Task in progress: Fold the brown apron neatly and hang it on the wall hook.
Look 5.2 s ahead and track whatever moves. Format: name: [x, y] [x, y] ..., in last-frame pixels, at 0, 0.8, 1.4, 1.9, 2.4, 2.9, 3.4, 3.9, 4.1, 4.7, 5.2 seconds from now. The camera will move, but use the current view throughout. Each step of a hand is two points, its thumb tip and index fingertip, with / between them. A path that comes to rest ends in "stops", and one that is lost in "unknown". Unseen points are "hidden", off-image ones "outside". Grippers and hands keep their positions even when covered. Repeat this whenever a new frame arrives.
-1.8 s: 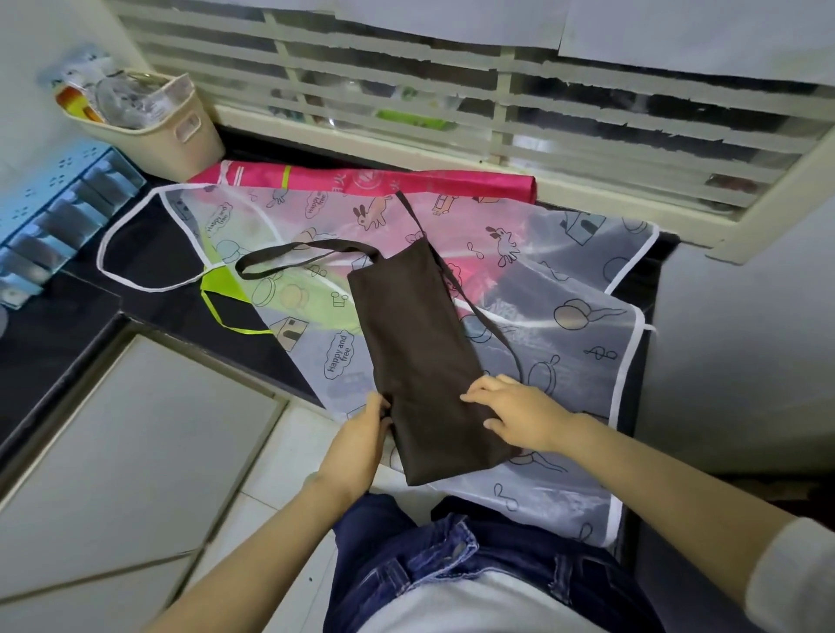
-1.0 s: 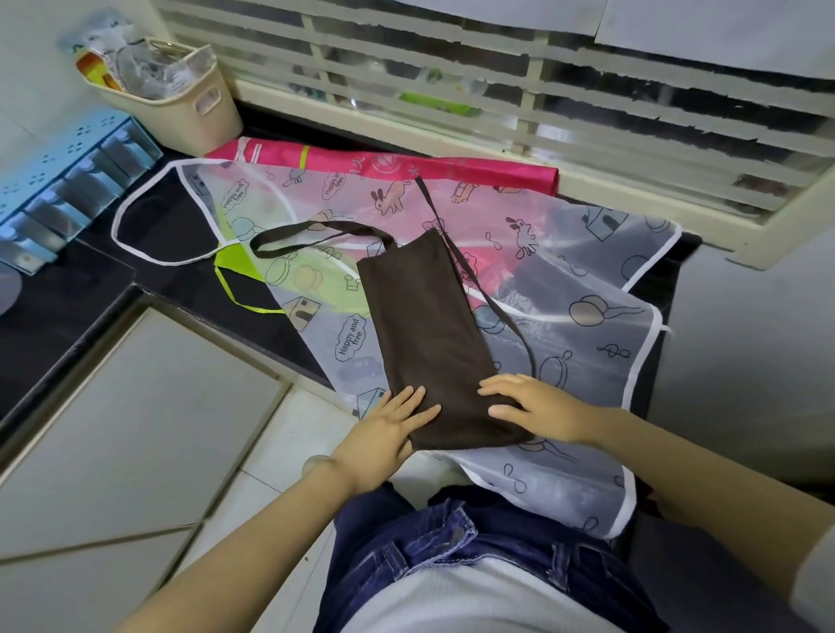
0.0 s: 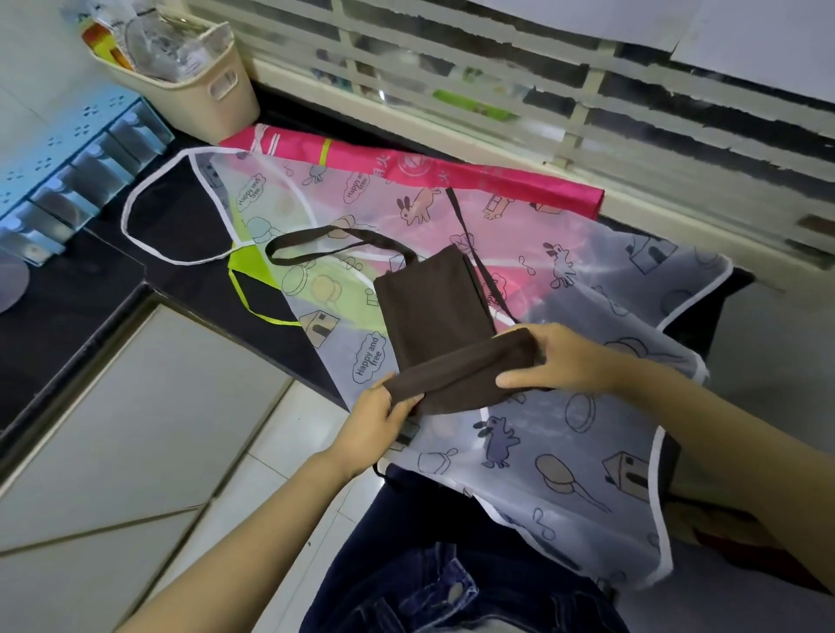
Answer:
brown apron: [450, 339] [431, 314] [431, 317] [430, 317] [431, 317] [429, 311] [444, 358] [440, 343] stops
left hand: [417, 389]/[424, 385] [394, 322]/[392, 308] [389, 323]/[382, 328] [421, 330]/[421, 303] [409, 323]/[411, 290] [393, 390]/[398, 350] [410, 405]/[416, 392] [406, 365]/[389, 363] [401, 352]/[394, 344] [387, 315]/[378, 320] [393, 319]/[373, 310]
right hand: [494, 381]/[486, 359] [451, 303]/[457, 316] [466, 307]/[479, 312] [450, 335]/[429, 288] [450, 322]/[446, 281] [482, 347]/[437, 323] [511, 441]/[486, 389] [466, 333]/[489, 340] [471, 354]/[477, 344] [472, 316]/[489, 327] [475, 316]/[486, 325]

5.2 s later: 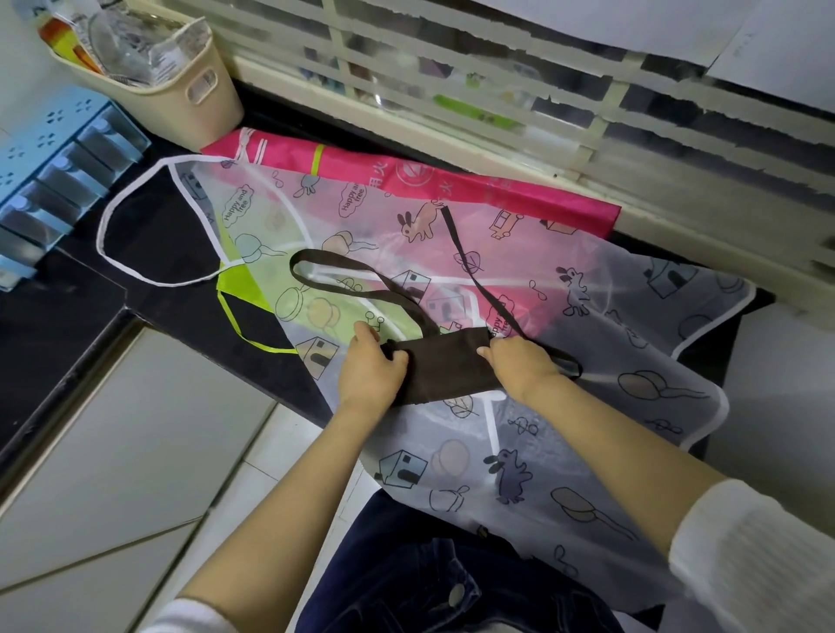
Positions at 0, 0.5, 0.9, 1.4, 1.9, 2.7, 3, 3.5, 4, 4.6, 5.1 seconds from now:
brown apron: [444, 367] [448, 362] [444, 362] [439, 363] [463, 404] [464, 407] [454, 391] [454, 382] stops
left hand: [398, 349]/[376, 340] [449, 387]/[429, 353] [454, 392]/[434, 337] [429, 415]/[436, 380] [445, 445]/[464, 384] [460, 442]/[452, 426] [443, 388]/[425, 380] [437, 368]/[421, 367] [430, 368]/[414, 373] [434, 360]/[414, 368] [433, 362]/[416, 367]
right hand: [484, 343]/[495, 350] [481, 344]/[498, 356] [464, 376]/[447, 337] [453, 373]/[457, 317] [469, 398]/[487, 427] [490, 433]/[479, 404] [465, 389]/[491, 398] [461, 360]/[481, 369] [465, 363]/[477, 349] [483, 403]/[490, 412] [497, 459]/[512, 460]

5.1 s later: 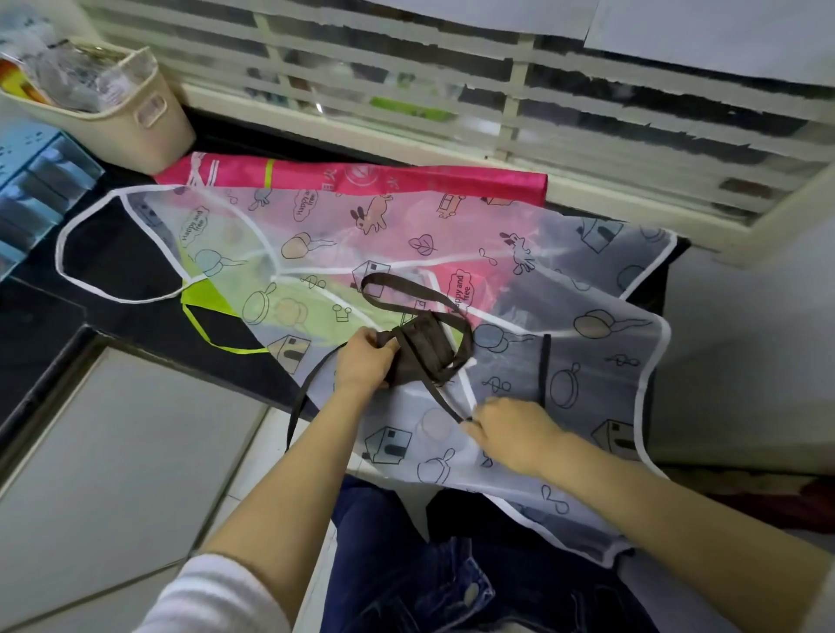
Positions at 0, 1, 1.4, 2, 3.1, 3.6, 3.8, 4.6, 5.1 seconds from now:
brown apron: [417, 348] [419, 352] [426, 350] [446, 320] [470, 333] [464, 329] [459, 325] [452, 301] [450, 297]
left hand: [396, 337]/[380, 344] [398, 336]/[389, 320] [408, 336]/[396, 338] [421, 305]/[414, 314] [442, 368]/[440, 347] [421, 339]/[424, 352] [450, 330]/[420, 355] [429, 301]/[407, 324] [427, 294]/[402, 311]
right hand: [463, 414]/[479, 417] [450, 400]/[433, 412] [457, 400]/[440, 414] [451, 366]/[441, 360] [476, 325]/[455, 330] [458, 328]/[459, 327] [448, 324]/[454, 318] [506, 301]/[441, 309] [445, 350]/[430, 348]

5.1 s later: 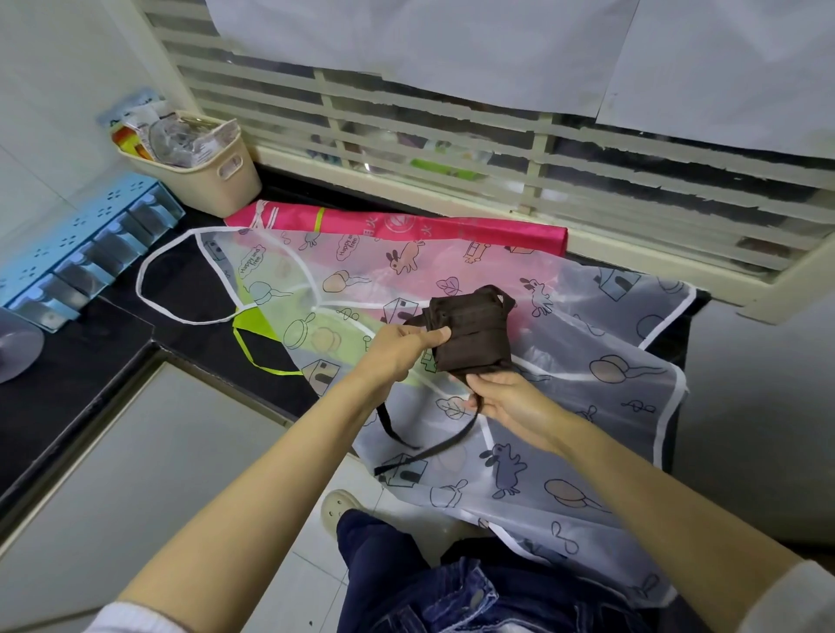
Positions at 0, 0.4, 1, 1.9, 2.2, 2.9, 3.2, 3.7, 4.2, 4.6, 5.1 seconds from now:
brown apron: [468, 332] [461, 317] [446, 329] [442, 336] [447, 351] [460, 407] [462, 408] [463, 406] [462, 409] [474, 411] [478, 407]
left hand: [448, 327]/[424, 340] [442, 322]/[412, 342] [435, 334]/[414, 353] [419, 339]/[398, 353] [428, 353]/[416, 370] [438, 384]/[441, 384] [469, 363]/[476, 362] [440, 334]/[426, 333] [421, 373]/[424, 390] [458, 380]/[461, 394] [463, 387]/[465, 394]
right hand: [463, 381]/[448, 378] [445, 383]/[433, 394] [476, 333]/[467, 347] [522, 324]/[514, 334] [465, 349]/[471, 353] [453, 402]/[467, 407] [451, 406]/[461, 395] [454, 403]/[459, 400] [452, 404]/[458, 400] [457, 406]/[463, 404] [487, 356]/[489, 364]

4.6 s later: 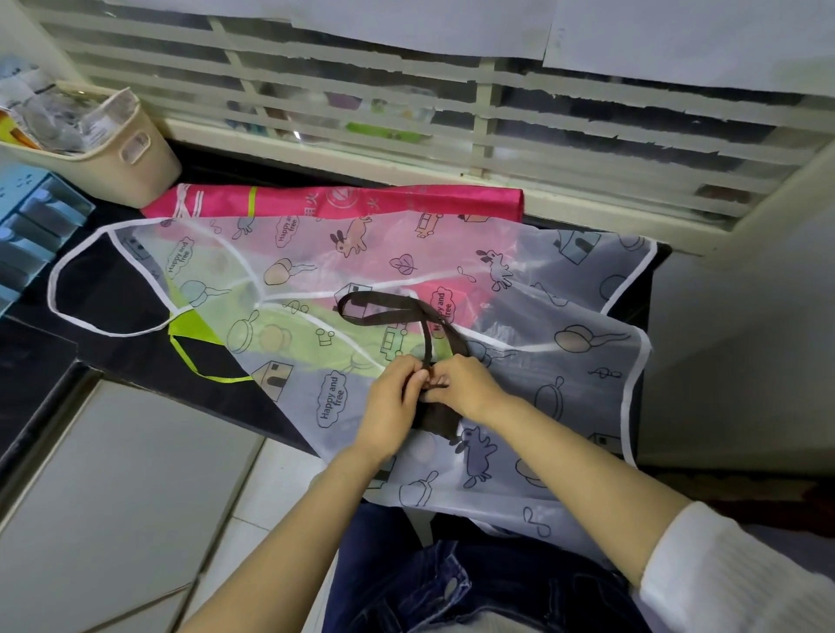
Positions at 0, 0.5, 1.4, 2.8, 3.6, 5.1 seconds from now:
left hand: [419, 370]/[423, 385] [426, 375]/[428, 383] [425, 372]/[428, 381] [428, 373]/[430, 387] [416, 362]/[431, 369] [433, 386]/[431, 365]
right hand: [421, 396]/[428, 392] [447, 341]/[450, 348] [464, 363]/[484, 382] [446, 379]/[437, 376] [446, 376]/[431, 382] [397, 344]/[402, 365]

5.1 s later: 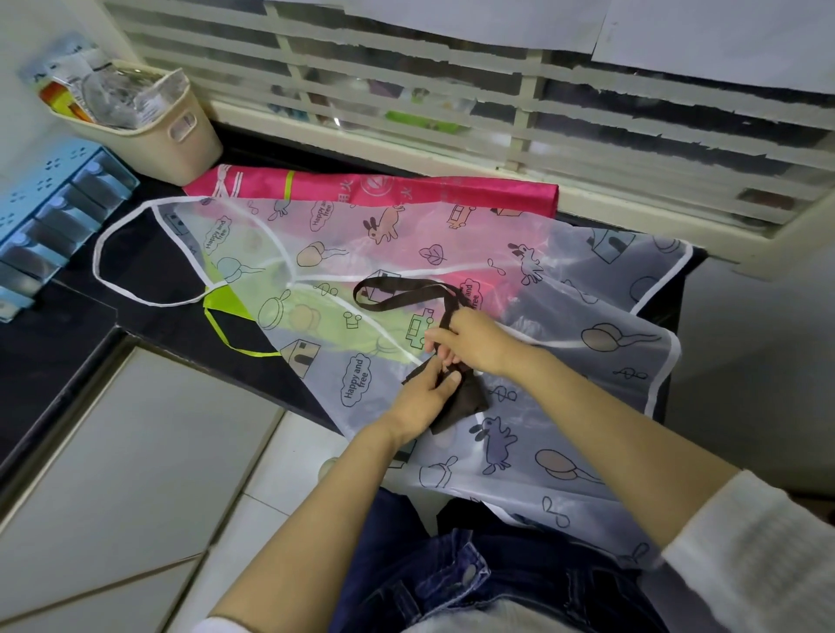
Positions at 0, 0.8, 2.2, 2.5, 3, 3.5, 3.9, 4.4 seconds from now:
brown apron: [453, 392] [450, 395] [455, 409] stops
left hand: [458, 373]/[456, 353] [435, 363]/[447, 381] [425, 380]/[448, 357] [440, 395]/[447, 390] [458, 406]/[459, 407] [455, 403]/[453, 404] [456, 395]/[454, 398] [456, 402]/[447, 408]
right hand: [426, 328]/[429, 350] [444, 378]/[452, 384] [453, 382]/[454, 402] [455, 386]/[454, 401] [461, 393]/[455, 404] [475, 411]/[468, 406] [478, 403]/[471, 398] [467, 402]/[473, 404]

